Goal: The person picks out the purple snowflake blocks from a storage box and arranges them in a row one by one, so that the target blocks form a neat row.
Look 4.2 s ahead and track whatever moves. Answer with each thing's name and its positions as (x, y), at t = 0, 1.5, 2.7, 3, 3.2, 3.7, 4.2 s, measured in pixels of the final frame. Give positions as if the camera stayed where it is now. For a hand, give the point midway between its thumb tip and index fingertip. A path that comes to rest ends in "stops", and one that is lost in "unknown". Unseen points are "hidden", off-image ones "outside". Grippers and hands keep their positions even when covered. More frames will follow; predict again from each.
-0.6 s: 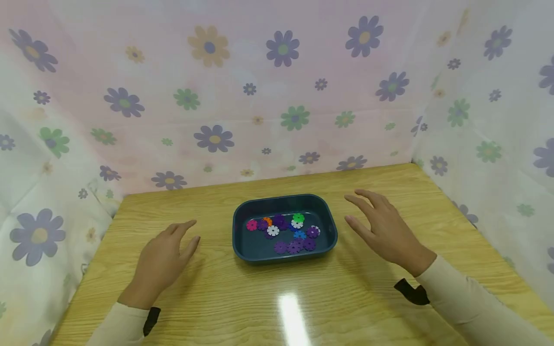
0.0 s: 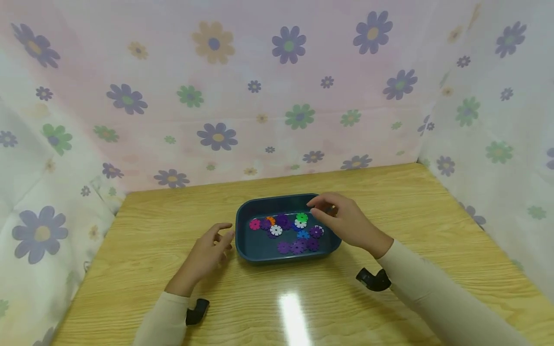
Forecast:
dark teal storage box: (288, 229) (271, 229) stops
purple snowflake block: (284, 248) (267, 247) (266, 244) (266, 239) (272, 229) (316, 209) (335, 207)
left hand: (239, 228) (229, 232) stops
right hand: (315, 210) (271, 247) (270, 244) (271, 238) (279, 230) (324, 209) (342, 206)

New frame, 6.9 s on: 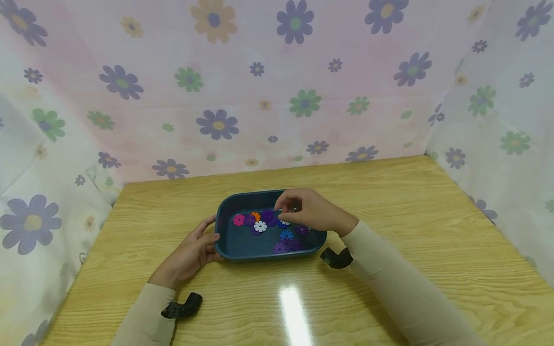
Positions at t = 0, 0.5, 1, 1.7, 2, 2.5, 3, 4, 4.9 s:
purple snowflake block: (280, 248) (280, 248) (280, 248) (279, 244) (280, 242) (302, 213) (339, 208) (345, 223) (344, 224)
right hand: (283, 215) (278, 239) (282, 247) (286, 249) (286, 242) (310, 215) (345, 208) (351, 222) (339, 208)

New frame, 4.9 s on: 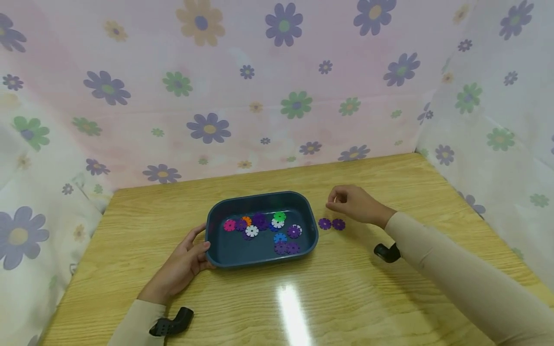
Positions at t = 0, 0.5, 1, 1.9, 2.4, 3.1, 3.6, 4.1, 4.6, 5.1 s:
purple snowflake block: (281, 248) (281, 248) (281, 248) (276, 251) (274, 252) (268, 244) (267, 225) (301, 189) (329, 187) (346, 200)
right hand: (332, 208) (281, 226) (276, 249) (280, 253) (279, 253) (273, 246) (271, 227) (305, 193) (333, 186) (350, 199)

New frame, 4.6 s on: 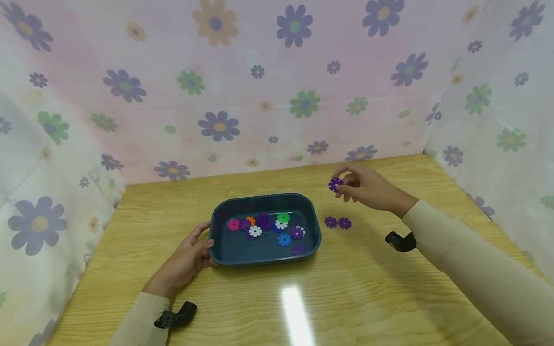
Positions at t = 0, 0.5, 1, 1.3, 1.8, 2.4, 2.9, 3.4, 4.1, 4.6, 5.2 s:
purple snowflake block: (336, 185) (353, 198) (355, 209) (357, 215) (357, 218) (357, 218) (356, 221) (357, 222) hidden hidden hidden
right hand: (340, 184) (356, 198) (360, 210) (362, 215) (360, 219) (360, 220) (359, 221) (339, 205) (294, 220) (291, 234) (295, 237)

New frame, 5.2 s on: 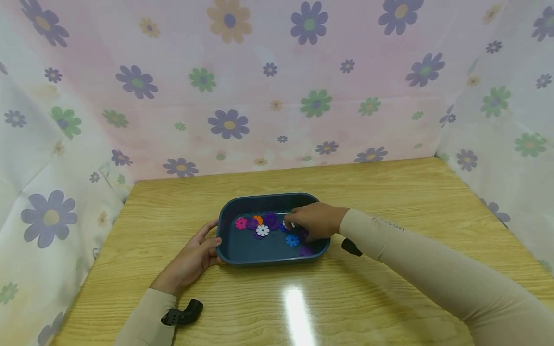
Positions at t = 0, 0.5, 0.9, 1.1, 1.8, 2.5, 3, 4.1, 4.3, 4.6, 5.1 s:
purple snowflake block: (303, 234) hidden hidden hidden (297, 243) (290, 234) (319, 208) (379, 215) (380, 217) stops
purple snowflake block: (306, 252) (306, 254) (301, 254) (297, 254) stops
right hand: (302, 238) (301, 248) (300, 249) (298, 247) (302, 246) (297, 235) (329, 207) (387, 213) (387, 215) (387, 219) (385, 220)

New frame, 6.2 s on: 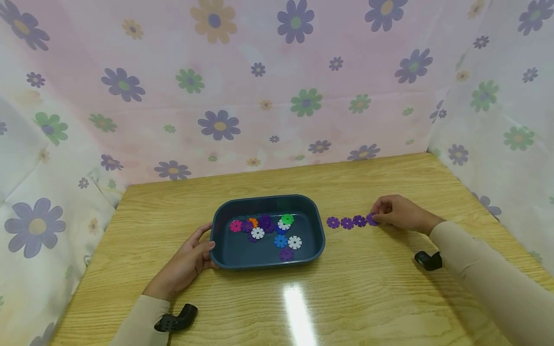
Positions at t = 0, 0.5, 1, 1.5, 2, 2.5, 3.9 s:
right hand: (378, 219) (379, 217) (350, 204) (301, 222) (283, 244) (288, 256) (286, 250)

